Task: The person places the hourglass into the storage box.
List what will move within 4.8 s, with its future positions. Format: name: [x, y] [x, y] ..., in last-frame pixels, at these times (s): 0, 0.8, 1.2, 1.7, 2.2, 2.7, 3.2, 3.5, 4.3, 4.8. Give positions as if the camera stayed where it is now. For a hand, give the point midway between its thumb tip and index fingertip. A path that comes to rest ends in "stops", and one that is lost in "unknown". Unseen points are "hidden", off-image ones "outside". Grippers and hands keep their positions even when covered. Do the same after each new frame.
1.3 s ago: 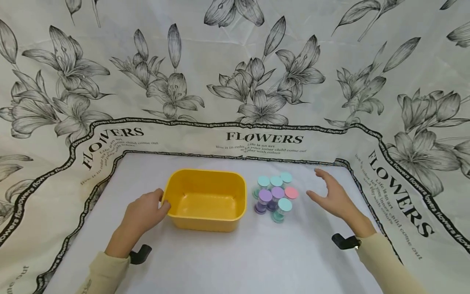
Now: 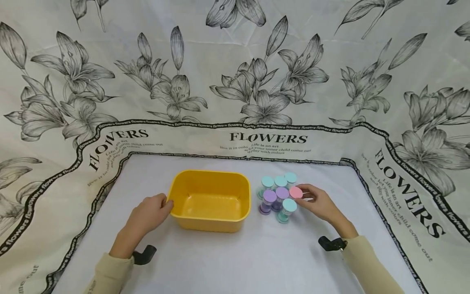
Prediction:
pink hourglass: [294, 196] [317, 179] [304, 165] [261, 154] [219, 168] [197, 184] [191, 195] [190, 199] [189, 195] [189, 196]
right hand: [302, 193] [327, 174] [313, 157] [273, 147] [227, 160] [203, 178] [198, 191] [197, 193] [195, 191] [198, 182]

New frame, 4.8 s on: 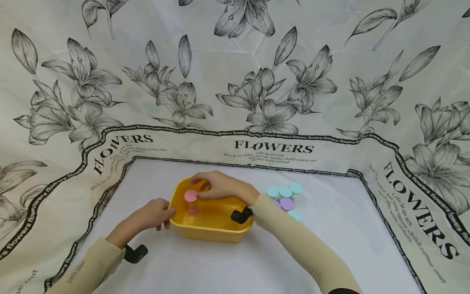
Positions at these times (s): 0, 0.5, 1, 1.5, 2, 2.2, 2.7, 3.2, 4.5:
mint green hourglass: [295, 216] [295, 216] [295, 216] [295, 216] [295, 216] [295, 216] [289, 222] [290, 222] [291, 206]
right hand: [202, 189] [239, 169] [280, 159] [310, 185] [312, 206] [308, 214] [302, 218] [300, 217] [305, 197]

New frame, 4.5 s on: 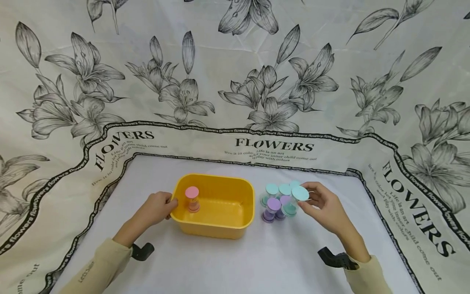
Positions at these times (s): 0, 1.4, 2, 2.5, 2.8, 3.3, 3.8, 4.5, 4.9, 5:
mint green hourglass: [295, 201] [213, 179] [201, 197] [193, 206] [191, 211] stops
right hand: [306, 194] [220, 174] [208, 193] [200, 203] [198, 208] [197, 210] [197, 207] [229, 177] [270, 164] [286, 166]

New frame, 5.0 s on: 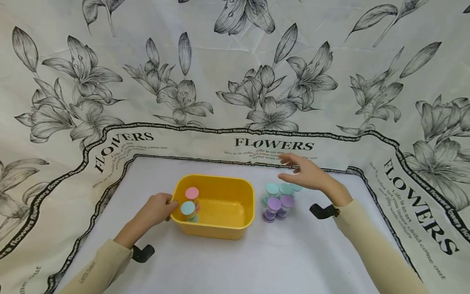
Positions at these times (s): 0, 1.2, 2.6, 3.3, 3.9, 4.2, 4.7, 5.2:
mint green hourglass: [295, 189] [295, 189] [303, 175] [281, 157] [259, 157] [248, 159] [231, 168] [213, 183]
right hand: [285, 166] [303, 182] [312, 169] [292, 152] [269, 152] [258, 154] [241, 163] [221, 178]

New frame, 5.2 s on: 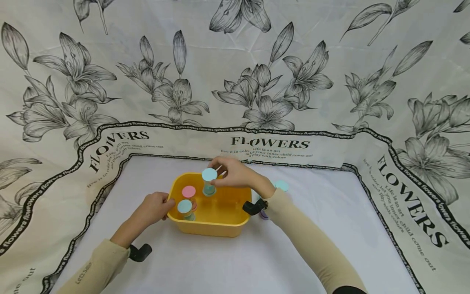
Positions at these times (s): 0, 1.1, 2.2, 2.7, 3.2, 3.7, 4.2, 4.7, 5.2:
mint green hourglass: [209, 182] [204, 198] stops
purple hourglass: [281, 204] [281, 204] [281, 204] [281, 204] [281, 204] [281, 204] [282, 203] [282, 203] [292, 203]
right hand: [218, 177] [212, 194] [225, 180] [267, 174] [298, 189] [296, 196] [292, 198] [290, 198] [301, 197]

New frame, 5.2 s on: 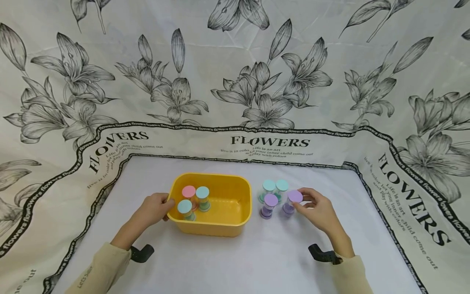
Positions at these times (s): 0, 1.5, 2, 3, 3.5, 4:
purple hourglass: [292, 203] [227, 179] [212, 195] [202, 208] [200, 210] [199, 211]
right hand: [301, 196] [237, 174] [221, 190] [210, 205] [207, 207] [206, 208]

